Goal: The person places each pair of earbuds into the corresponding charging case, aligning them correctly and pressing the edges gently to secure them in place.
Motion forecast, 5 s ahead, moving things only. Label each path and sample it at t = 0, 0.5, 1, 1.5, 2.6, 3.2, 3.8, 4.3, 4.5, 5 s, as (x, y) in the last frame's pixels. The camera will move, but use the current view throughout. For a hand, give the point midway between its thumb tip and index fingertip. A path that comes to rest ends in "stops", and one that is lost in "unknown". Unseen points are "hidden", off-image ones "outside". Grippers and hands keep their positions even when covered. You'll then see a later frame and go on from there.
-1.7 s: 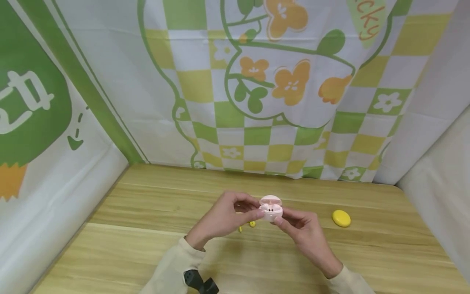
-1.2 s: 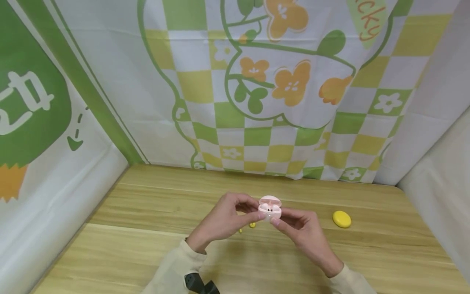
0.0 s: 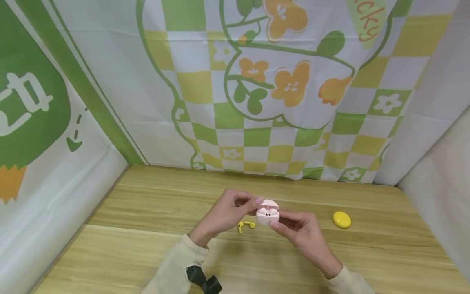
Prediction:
pink charging case: (267, 213) (268, 216) (269, 215) (269, 218) (289, 213) (302, 214) (304, 213) stops
left hand: (255, 202) (257, 207) (257, 212) (257, 215) (236, 206) (219, 202) (217, 201) (217, 202) (214, 201) (210, 198)
right hand: (263, 216) (263, 215) (264, 214) (262, 214) (283, 212) (294, 211) (294, 211) (294, 212) (293, 209) (278, 207)

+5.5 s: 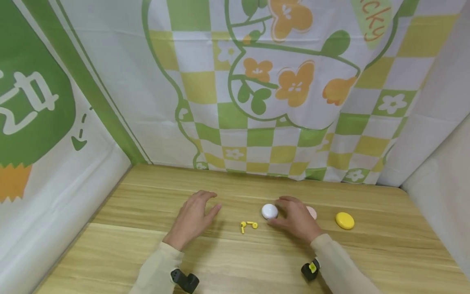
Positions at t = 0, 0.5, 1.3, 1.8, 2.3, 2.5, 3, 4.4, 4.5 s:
left hand: (213, 199) (216, 200) (245, 204) (256, 212) (256, 209) (255, 205) (256, 204) (256, 200) (255, 199)

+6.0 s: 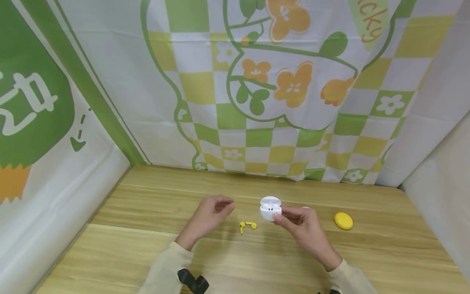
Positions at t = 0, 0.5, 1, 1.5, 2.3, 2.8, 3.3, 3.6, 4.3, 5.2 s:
white charging case: (271, 209) (271, 209) (270, 210) (270, 211) (270, 212) (270, 213) (270, 213) (270, 214) (267, 219) (267, 224)
yellow earbud: (242, 227) (242, 228) (242, 225) (243, 225) (249, 201) (249, 203) (239, 223) stops
left hand: (228, 203) (235, 220) (237, 226) (237, 226) (244, 203) (244, 206) (235, 225) (235, 224) (256, 211) (258, 221)

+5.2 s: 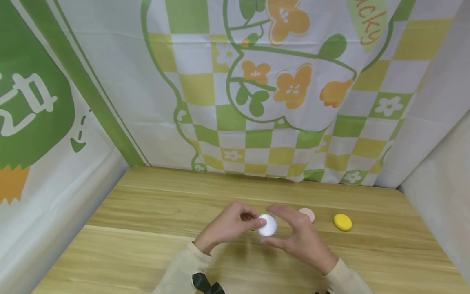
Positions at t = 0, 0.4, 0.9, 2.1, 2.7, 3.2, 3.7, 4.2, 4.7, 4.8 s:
white charging case: (267, 225) (267, 223) (271, 214) stops
left hand: (257, 222) (252, 217) (224, 203) (218, 203) (219, 204) (220, 206) stops
right hand: (256, 223) (256, 222) (260, 213) (313, 208) (330, 217) stops

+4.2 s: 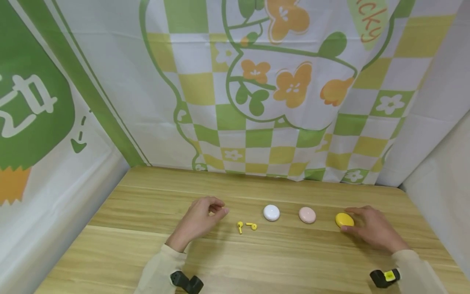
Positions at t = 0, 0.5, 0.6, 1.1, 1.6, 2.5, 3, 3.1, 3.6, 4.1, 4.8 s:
yellow charging case: (344, 220) (344, 219) (343, 217) (323, 211) (286, 216) (269, 214) (268, 214) (268, 214) stops
left hand: (221, 206) (222, 207) (223, 207) (236, 210) (261, 213) (258, 213) (257, 212) (257, 212) (259, 212) (259, 211) (261, 208)
right hand: (333, 217) (331, 218) (330, 217) (314, 211) (277, 215) (264, 216) stops

